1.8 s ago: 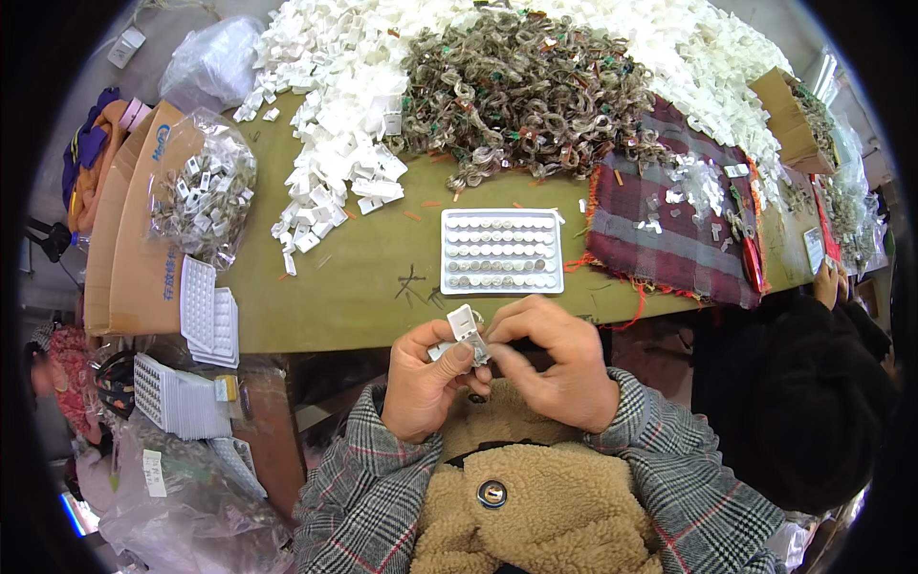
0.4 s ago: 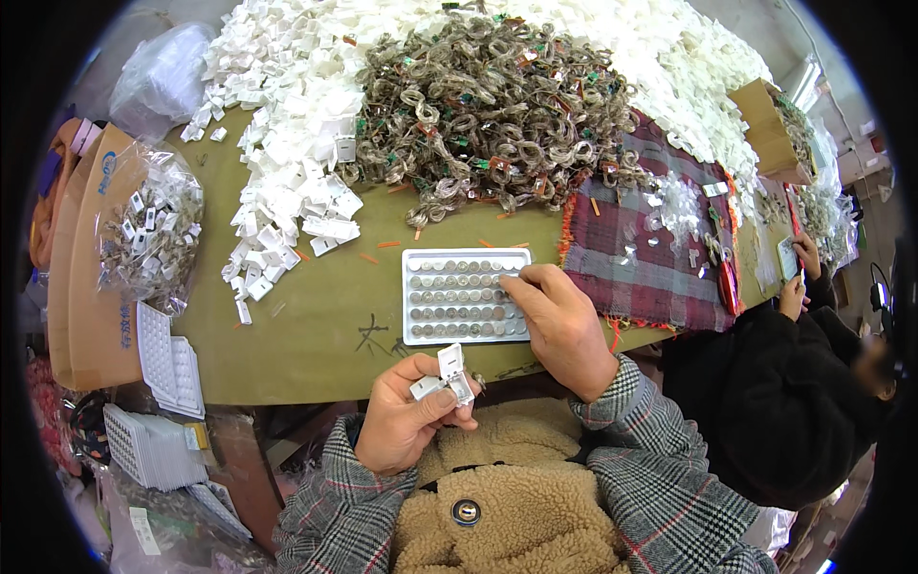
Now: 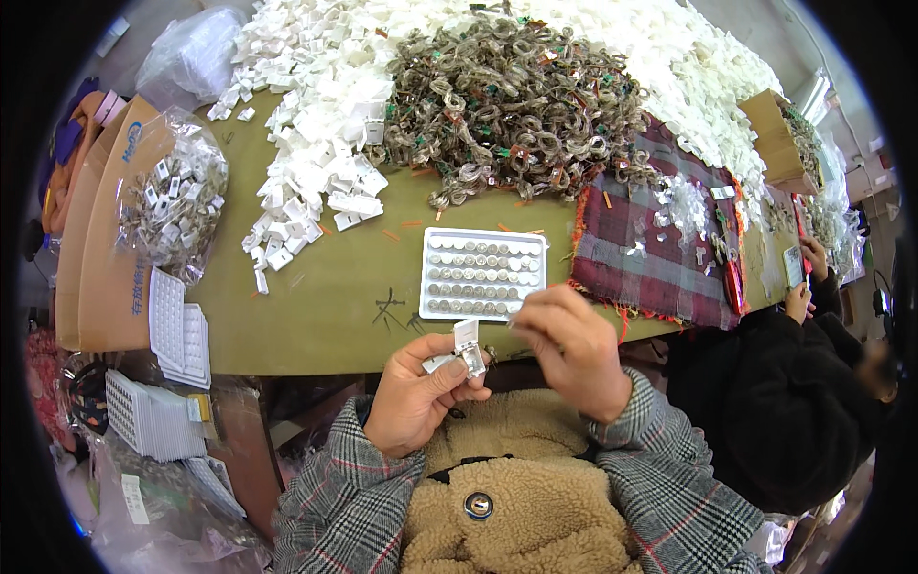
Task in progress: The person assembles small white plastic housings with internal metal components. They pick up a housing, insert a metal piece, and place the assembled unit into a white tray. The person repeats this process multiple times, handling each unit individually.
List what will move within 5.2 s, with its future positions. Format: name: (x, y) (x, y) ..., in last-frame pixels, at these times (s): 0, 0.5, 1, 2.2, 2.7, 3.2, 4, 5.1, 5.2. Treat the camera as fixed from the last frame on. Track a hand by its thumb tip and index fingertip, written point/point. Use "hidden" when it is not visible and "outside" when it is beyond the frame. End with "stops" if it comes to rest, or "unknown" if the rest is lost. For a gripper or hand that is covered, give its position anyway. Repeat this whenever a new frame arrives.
white hinged plastic housing: (469, 347) (469, 356) (454, 352) (454, 358) (428, 339) (466, 374) (475, 377) (475, 374) (463, 378)
white hinged plastic housing: (436, 364) (435, 377) (421, 364) (426, 384) (404, 371) (426, 385) hidden (444, 375) (432, 379)
coiled wire light string: (488, 354) (488, 369) (474, 357) (469, 388) hidden hidden hidden (499, 375) (484, 391)
left hand: (456, 361)/(470, 340) (451, 372)/(470, 351) (456, 366)/(461, 350) (448, 376)/(461, 362) (428, 352)/(441, 345) (451, 383)/(463, 378) (469, 379)/(490, 359) (456, 374)/(478, 347) (444, 376)/(460, 356)
right hand: (520, 328)/(517, 310) (499, 367)/(484, 350) (557, 269)/(556, 245) (471, 375)/(467, 363) (471, 384)/(438, 355) (457, 376)/(459, 359) (506, 396)/(514, 379) (529, 358)/(527, 354) (490, 373)/(488, 363)

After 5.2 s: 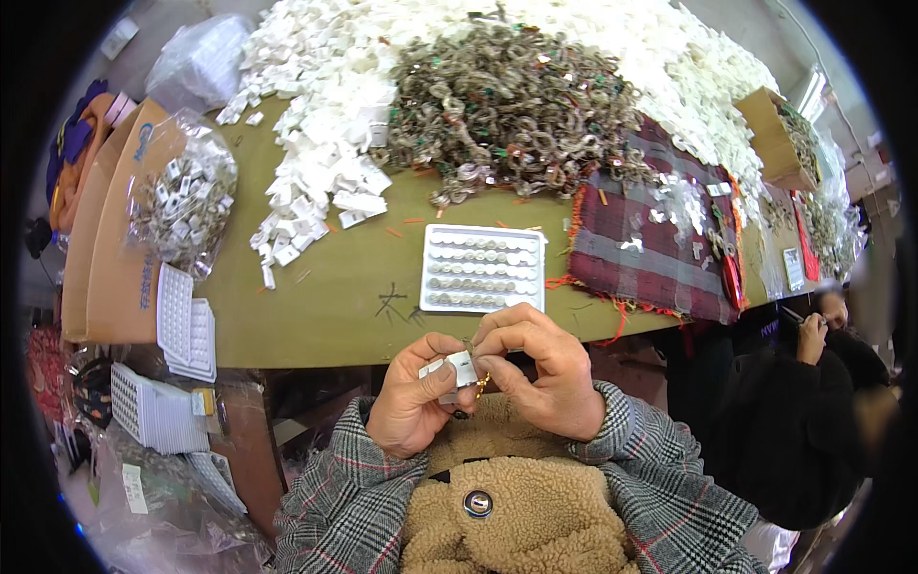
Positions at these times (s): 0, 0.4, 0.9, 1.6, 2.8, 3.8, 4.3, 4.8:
white hinged plastic housing: (462, 369) (449, 376) (473, 380) (481, 367) hidden hidden hidden hidden
white hinged plastic housing: (268, 277) (268, 277) (268, 277) (268, 277) (246, 278) (402, 308) (391, 303) (384, 293)
coiled wire light string: (482, 382) (464, 395) (483, 397) hidden hidden hidden hidden hidden
coiled wire light string: hidden hidden hidden hidden hidden (471, 188) (483, 150) (449, 89)
left hand: (443, 367)/(459, 348) (430, 373)/(445, 360) (458, 375)/(467, 366) (476, 363)/(479, 353) (261, 283)/(252, 291) (419, 320)/(419, 294) (404, 314)/(406, 287) (392, 298)/(404, 283)
right hand: (488, 363)/(485, 352) (471, 372)/(470, 361) (491, 382)/(491, 370) (495, 368)/(496, 359) (511, 362)/(506, 350) (490, 220)/(486, 212) (477, 157)/(479, 144) (438, 113)/(446, 109)

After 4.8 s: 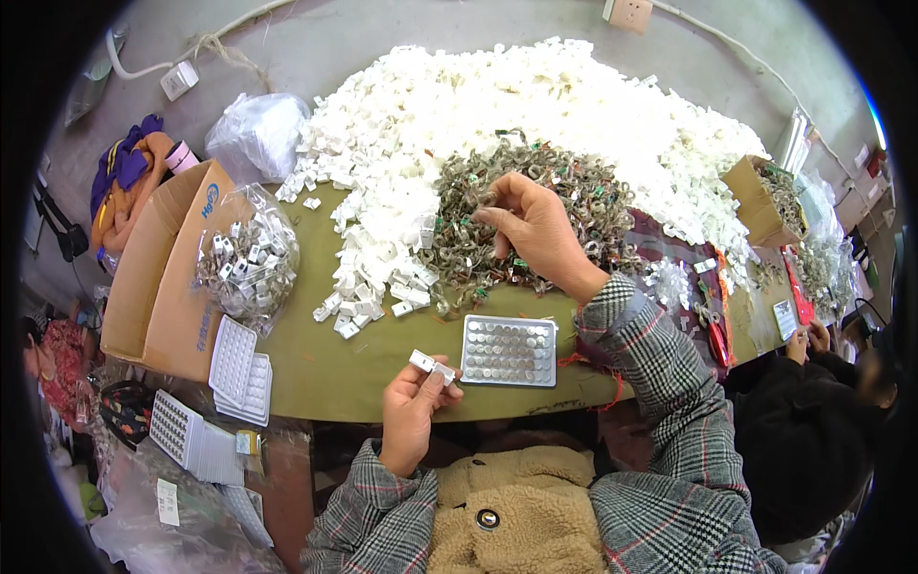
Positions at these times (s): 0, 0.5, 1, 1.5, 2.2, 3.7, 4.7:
white hinged plastic housing: (432, 366) (439, 379) (465, 412) (485, 418) (468, 408) (470, 419) (479, 399)
coiled wire light string: (485, 208) (466, 373) (497, 407) (498, 408) (521, 384) (495, 426) hidden
left hand: (436, 370)/(444, 359) (433, 384)/(460, 374) (466, 423)/(482, 407) (493, 437)/(501, 419) (476, 421)/(481, 401) (484, 428)/(476, 413) (482, 421)/(488, 404)
right hand: (477, 228)/(482, 224) (482, 392)/(473, 374) (513, 426)/(506, 406) (510, 412)/(505, 405) (533, 386)/(526, 381) (498, 427)/(503, 416) (499, 419)/(490, 410)

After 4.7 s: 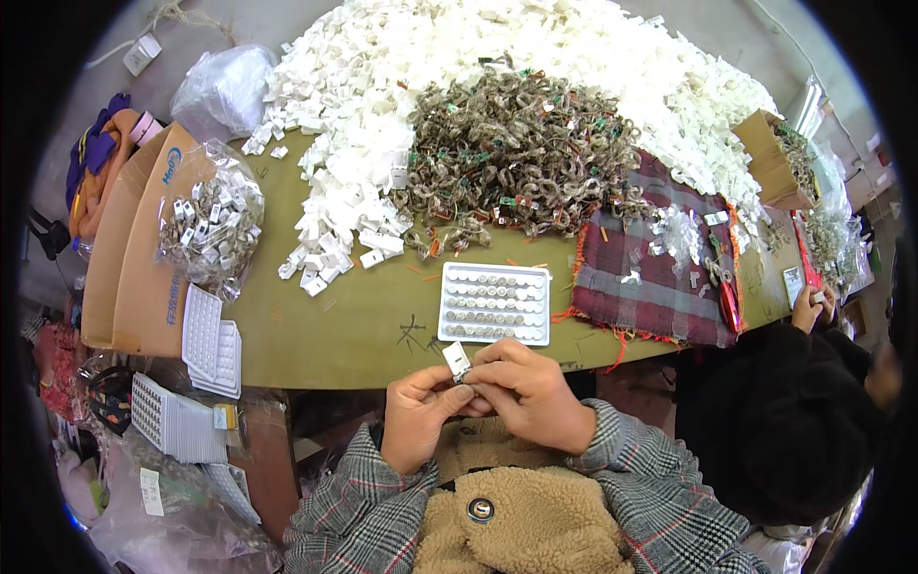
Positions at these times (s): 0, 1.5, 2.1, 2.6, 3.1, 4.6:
left hand: (465, 386)/(472, 365) (444, 370)/(458, 348) (454, 389)/(469, 372) (473, 393)/(479, 373) (457, 383)/(469, 369) (446, 373)/(460, 365)
right hand: (483, 385)/(473, 374) (536, 311)/(533, 303) (487, 383)/(477, 358) (490, 381)/(490, 368) (548, 330)/(550, 306) (467, 394)/(449, 369)

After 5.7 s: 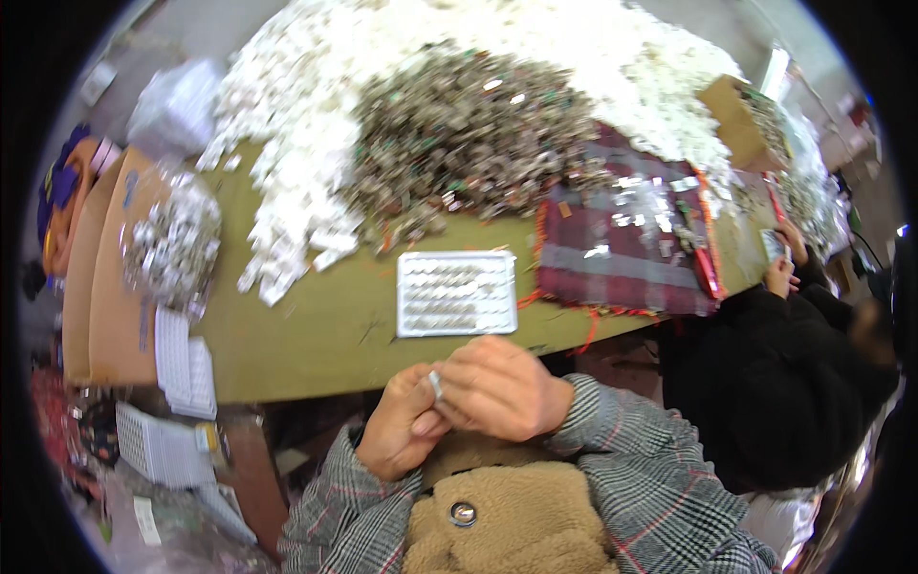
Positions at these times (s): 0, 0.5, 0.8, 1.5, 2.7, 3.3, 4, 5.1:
white hinged plastic housing: (435, 385) (467, 392) (468, 388) (454, 400) (450, 386) (354, 321) (337, 240) hidden
left hand: (426, 373)/(447, 379) (446, 379)/(463, 373) (450, 378)/(463, 377) (438, 393)/(452, 385) (438, 387)/(448, 370) (383, 313)/(384, 317) (348, 233)/(345, 227) (452, 391)/(463, 369)
right hand: (453, 406)/(449, 379) (626, 270)/(628, 264) (605, 230)/(605, 223) (604, 227)/(603, 219) (470, 381)/(467, 374) (512, 336)/(503, 314) (509, 334)/(501, 320) (473, 357)/(455, 352)

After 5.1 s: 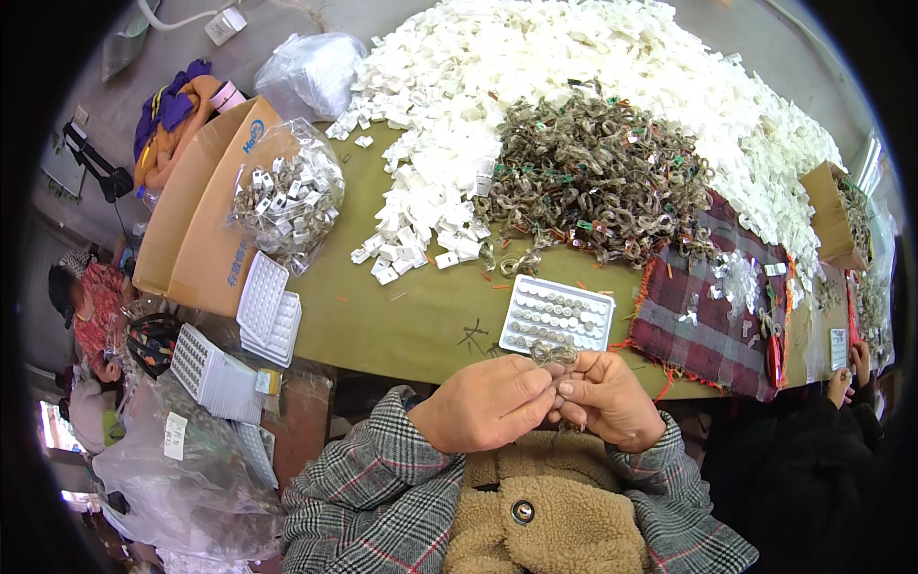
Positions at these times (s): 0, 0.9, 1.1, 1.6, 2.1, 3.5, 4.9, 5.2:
white hinged plastic housing: hidden hidden hidden (415, 392) (475, 424) (477, 394) hidden hidden
white hinged plastic housing: hidden (473, 265) (540, 335) (534, 355) (520, 432) (500, 370) (478, 407) (477, 400)
coiled wire light string: hidden hidden hidden (456, 357) (500, 398) hidden hidden hidden
coiled wire light string: (554, 359) (565, 368) (571, 373) (581, 379) (545, 410) (543, 394) (507, 424) (509, 426)
left hand: (534, 408)/(552, 392) (448, 285)/(448, 273) (502, 348)/(510, 334) (444, 391)/(453, 382) (504, 435)/(515, 421) (496, 386)/(511, 375) (498, 418)/(485, 400) (494, 413)/(485, 395)
right hand: (559, 384)/(544, 375) (572, 371)/(565, 364) (588, 344)/(579, 336) (596, 343)/(588, 338) (544, 394)/(538, 395) (542, 393)/(543, 388) (513, 422)/(519, 408) (517, 425)/(526, 413)

